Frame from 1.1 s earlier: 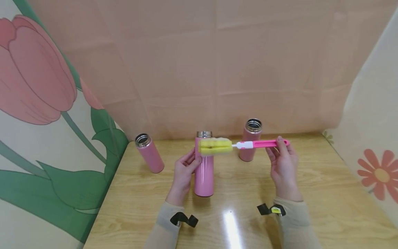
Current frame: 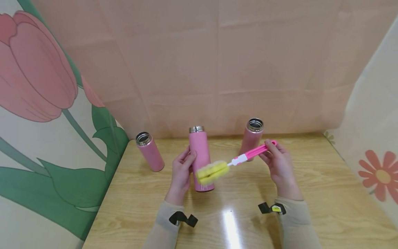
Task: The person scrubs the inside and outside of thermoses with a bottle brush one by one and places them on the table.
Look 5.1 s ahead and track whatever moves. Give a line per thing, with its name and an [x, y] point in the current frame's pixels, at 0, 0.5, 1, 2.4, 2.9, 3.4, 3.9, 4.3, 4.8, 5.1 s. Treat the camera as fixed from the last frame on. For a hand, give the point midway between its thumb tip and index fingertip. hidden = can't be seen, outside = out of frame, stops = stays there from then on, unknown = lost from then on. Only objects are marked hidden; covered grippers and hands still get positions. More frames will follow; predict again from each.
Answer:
pink thermos: [201, 158] [199, 158] [201, 158] [212, 164] [212, 164] [212, 165] [208, 160] [205, 158] [203, 158] [206, 160]
yellow sponge bottle brush with pink handle: [238, 160] [237, 166] [238, 163] [246, 144] [246, 141] [245, 141] [244, 150] [241, 161] [240, 165] [241, 157]
left hand: [202, 149] [199, 148] [201, 149] [217, 157] [215, 156] [214, 155] [208, 151] [206, 148] [204, 148] [207, 150]
right hand: [273, 142] [269, 144] [270, 143] [288, 139] [290, 140] [289, 140] [285, 140] [278, 140] [274, 142] [278, 141]

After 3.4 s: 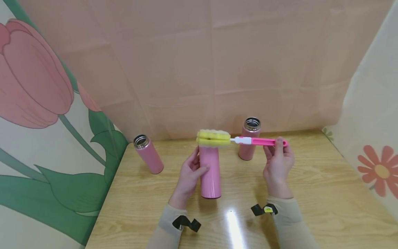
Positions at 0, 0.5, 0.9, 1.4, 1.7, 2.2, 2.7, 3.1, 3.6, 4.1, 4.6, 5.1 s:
pink thermos: [210, 165] [205, 160] [203, 158] [200, 158] [203, 161] [209, 167] [211, 166] [210, 165] [211, 166] [209, 164] [204, 160] [203, 160]
yellow sponge bottle brush with pink handle: [242, 140] [242, 150] [239, 160] [238, 164] [239, 157] [246, 146] [247, 145] [248, 143] [245, 142] [247, 148] [246, 152] [241, 162]
left hand: [212, 155] [206, 152] [203, 149] [201, 149] [204, 151] [214, 156] [215, 157] [214, 157] [215, 158] [213, 157] [208, 154] [206, 151]
right hand: [286, 138] [282, 138] [275, 139] [271, 141] [275, 139] [288, 139] [290, 140] [294, 140] [290, 140] [289, 140] [288, 141] [279, 140]

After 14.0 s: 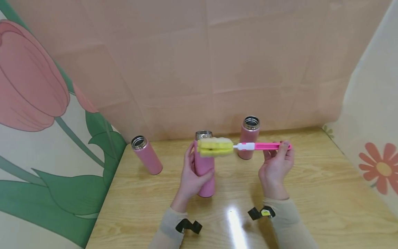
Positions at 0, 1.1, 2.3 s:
left hand: [211, 157] [201, 151] [204, 151]

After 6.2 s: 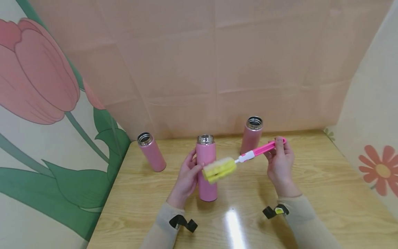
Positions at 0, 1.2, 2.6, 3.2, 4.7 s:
yellow sponge bottle brush with pink handle: [246, 157] [248, 160] [250, 153] [248, 150] [249, 167]

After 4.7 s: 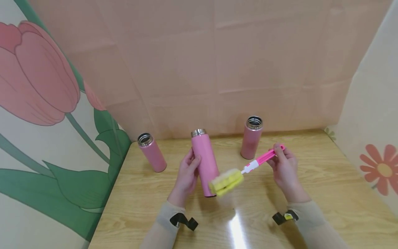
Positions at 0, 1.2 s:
pink thermos: [205, 163] [202, 153]
left hand: [207, 149] [200, 141]

